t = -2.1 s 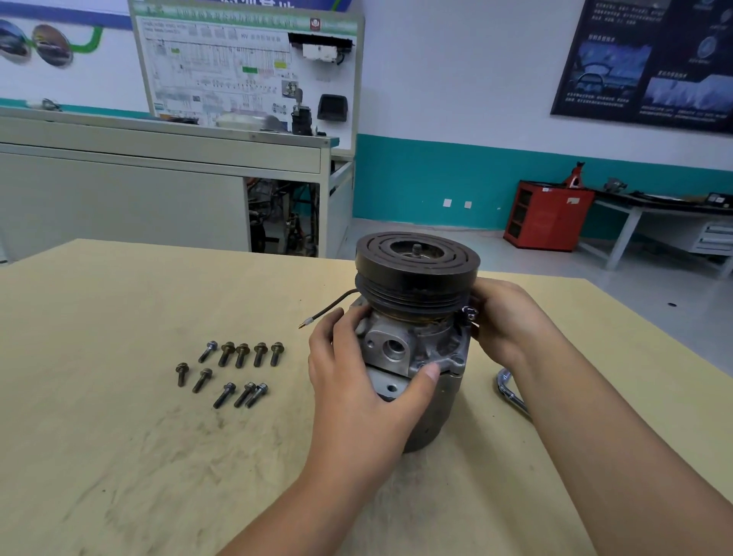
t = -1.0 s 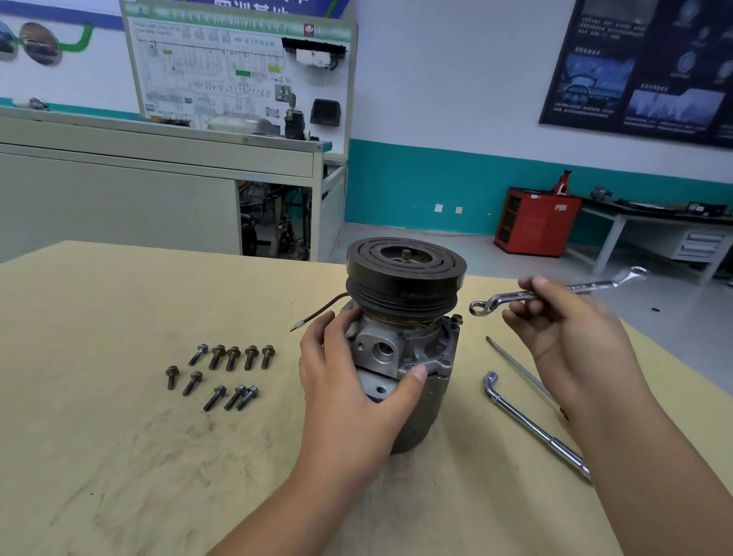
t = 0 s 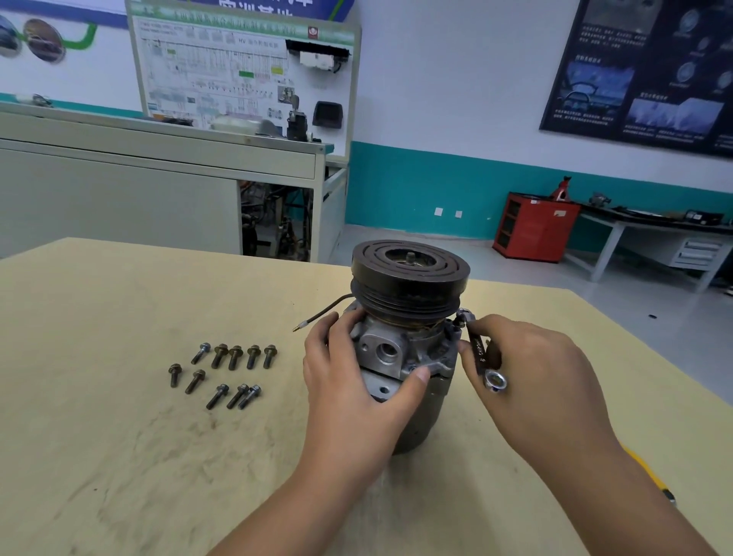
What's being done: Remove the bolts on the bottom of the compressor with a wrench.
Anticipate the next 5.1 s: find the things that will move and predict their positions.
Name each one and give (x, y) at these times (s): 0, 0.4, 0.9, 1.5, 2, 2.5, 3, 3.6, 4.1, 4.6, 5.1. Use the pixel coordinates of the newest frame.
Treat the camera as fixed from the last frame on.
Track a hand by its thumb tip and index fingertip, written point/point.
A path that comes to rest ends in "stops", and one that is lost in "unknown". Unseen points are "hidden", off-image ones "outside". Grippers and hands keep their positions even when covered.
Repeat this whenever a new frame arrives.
grey metal compressor with black pulley: (404, 342) (404, 341) (404, 341) (404, 342) (405, 342) (404, 343) (404, 342) (402, 342) (388, 341) stops
chrome offset ring wrench: (479, 347) (478, 346) (485, 346) (525, 323) (526, 306) (515, 314) (460, 314) (514, 308) (549, 369) (492, 402) (515, 351)
left hand: (427, 375)/(376, 308) (425, 374)/(374, 307) (424, 373)/(370, 306) (429, 376)/(381, 310) (433, 377)/(388, 312) (433, 378)/(385, 314) (439, 390)/(387, 315) (388, 374)/(341, 298) (337, 342)/(329, 310) (316, 329)/(321, 304) (371, 351)/(326, 301)
right hand: (460, 348)/(468, 344) (449, 330)/(456, 339) (440, 354)/(449, 327) (526, 307)/(511, 308) (535, 298)/(541, 290) (525, 302)/(522, 296) (440, 286)/(426, 288) (481, 308)/(488, 308) (469, 330)/(484, 343) (435, 345)/(450, 372) (454, 338)/(461, 346)

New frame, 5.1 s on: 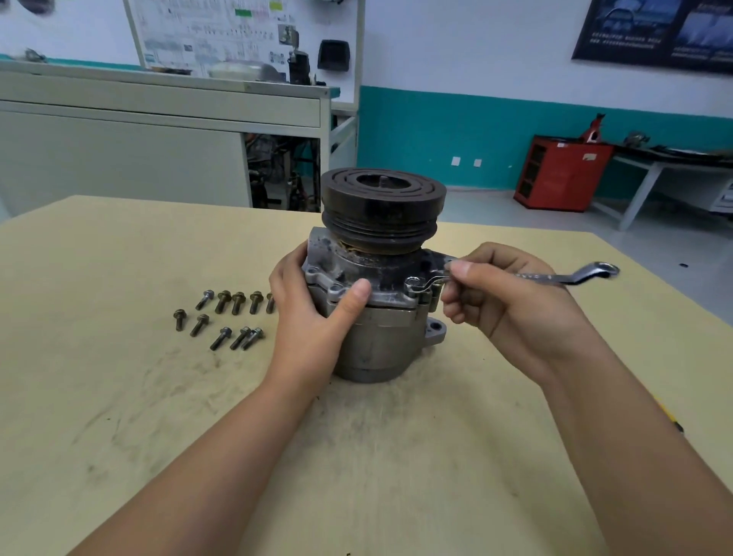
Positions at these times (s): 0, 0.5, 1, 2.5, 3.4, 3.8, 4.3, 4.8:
chrome offset ring wrench: (515, 277) (506, 315) (521, 291) (531, 282) (517, 288) (529, 292) (498, 327) (499, 286)
right hand: (450, 267)/(456, 276) (434, 269)/(444, 291) (442, 271)/(455, 287) (480, 239)/(461, 267) (450, 261)/(449, 285) (454, 250)/(452, 271) (423, 265)/(434, 294) (458, 260)/(456, 272)

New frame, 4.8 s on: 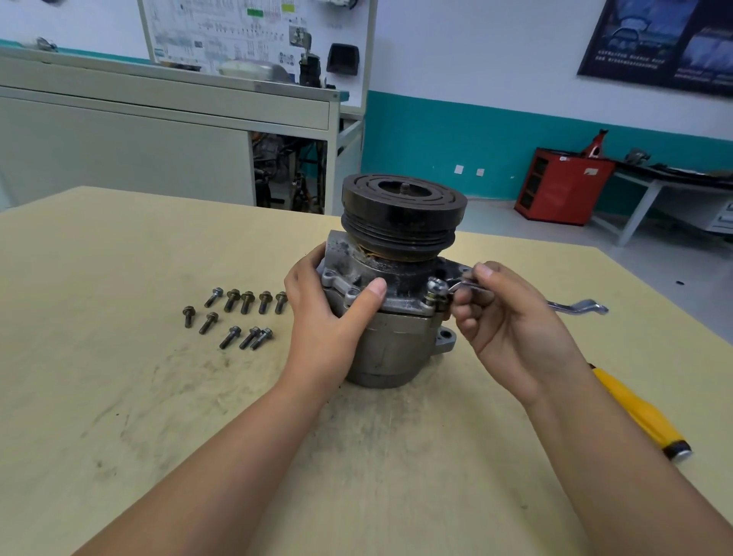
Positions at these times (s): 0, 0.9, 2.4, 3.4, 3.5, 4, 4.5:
chrome offset ring wrench: (518, 298) (533, 305) (539, 308) (535, 317) (528, 330) (519, 297) (528, 331)
right hand: (477, 270)/(475, 282) (464, 276)/(481, 297) (456, 273)/(471, 296) (457, 269)/(460, 297) (453, 274)/(456, 303) (475, 264)/(461, 281) (450, 276)/(453, 304)

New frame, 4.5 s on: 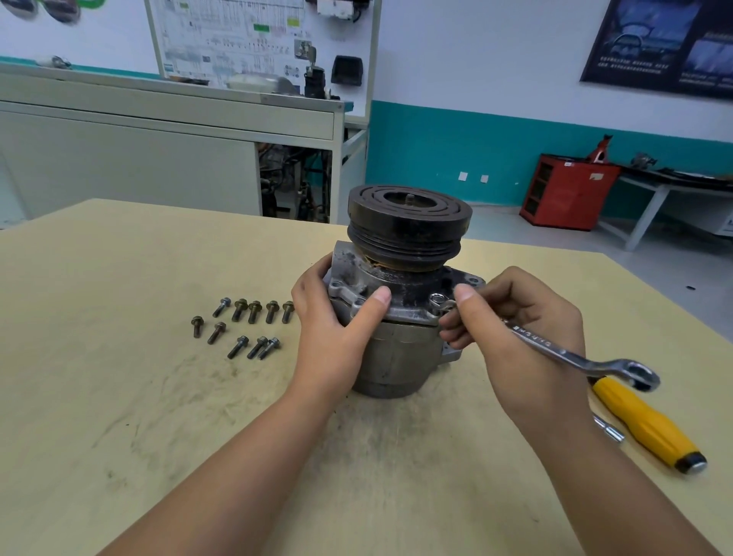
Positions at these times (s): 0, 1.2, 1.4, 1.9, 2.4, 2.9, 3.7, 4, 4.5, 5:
chrome offset ring wrench: (536, 340) (524, 357) (512, 364) (537, 339) (560, 314) (545, 329) (540, 342) (538, 308) (547, 319) (537, 306)
right hand: (456, 285)/(460, 313) (457, 276)/(458, 313) (458, 287)/(455, 317) (454, 287)/(459, 310) (483, 275)/(482, 297) (464, 289)/(462, 311) (461, 291)/(455, 313) (479, 286)/(459, 296) (467, 284)/(459, 305) (491, 278)/(459, 291)

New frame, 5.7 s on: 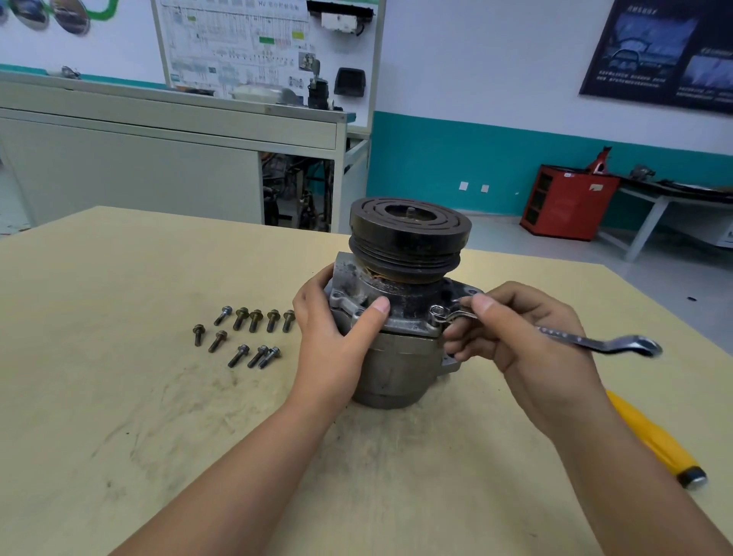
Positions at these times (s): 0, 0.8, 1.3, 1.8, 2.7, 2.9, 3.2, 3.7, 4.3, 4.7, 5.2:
chrome offset ring wrench: (543, 331) (545, 333) (541, 346) (522, 314) (540, 323) (523, 318) (546, 331) (542, 324) (534, 351) (539, 355) (543, 337)
right hand: (469, 300)/(461, 317) (467, 300)/(457, 313) (463, 296)/(454, 317) (485, 278)/(462, 302) (476, 296)/(453, 306) (482, 289)/(463, 295) (466, 290)/(460, 311) (479, 294)/(455, 306) (455, 302)/(457, 325) (468, 290)/(471, 324) (464, 300)/(470, 323)

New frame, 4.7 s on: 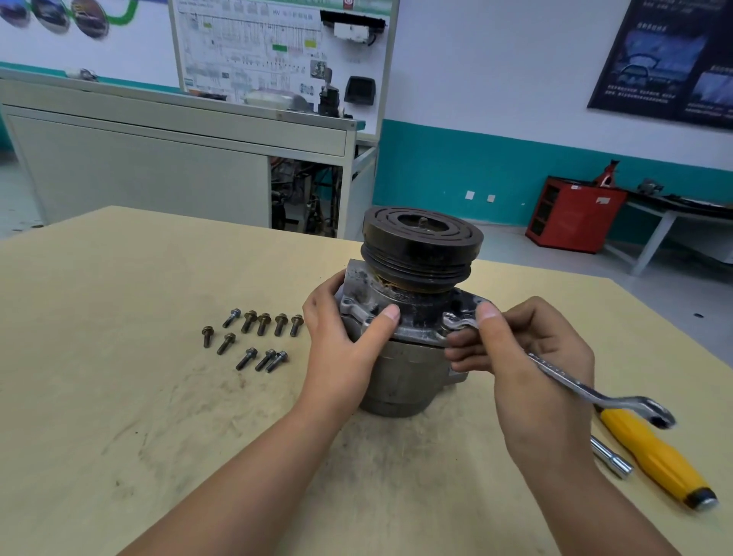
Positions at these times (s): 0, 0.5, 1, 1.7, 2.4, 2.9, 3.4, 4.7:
chrome offset ring wrench: (550, 368) (554, 350) (564, 337) (488, 388) (542, 336) (553, 360) (540, 338) (519, 388)
right hand: (479, 301)/(482, 335) (475, 311)/(481, 334) (493, 299)/(498, 317) (454, 322)/(473, 352) (490, 315)/(491, 323) (477, 309)/(483, 334) (495, 313)/(481, 322) (460, 317)/(463, 344)

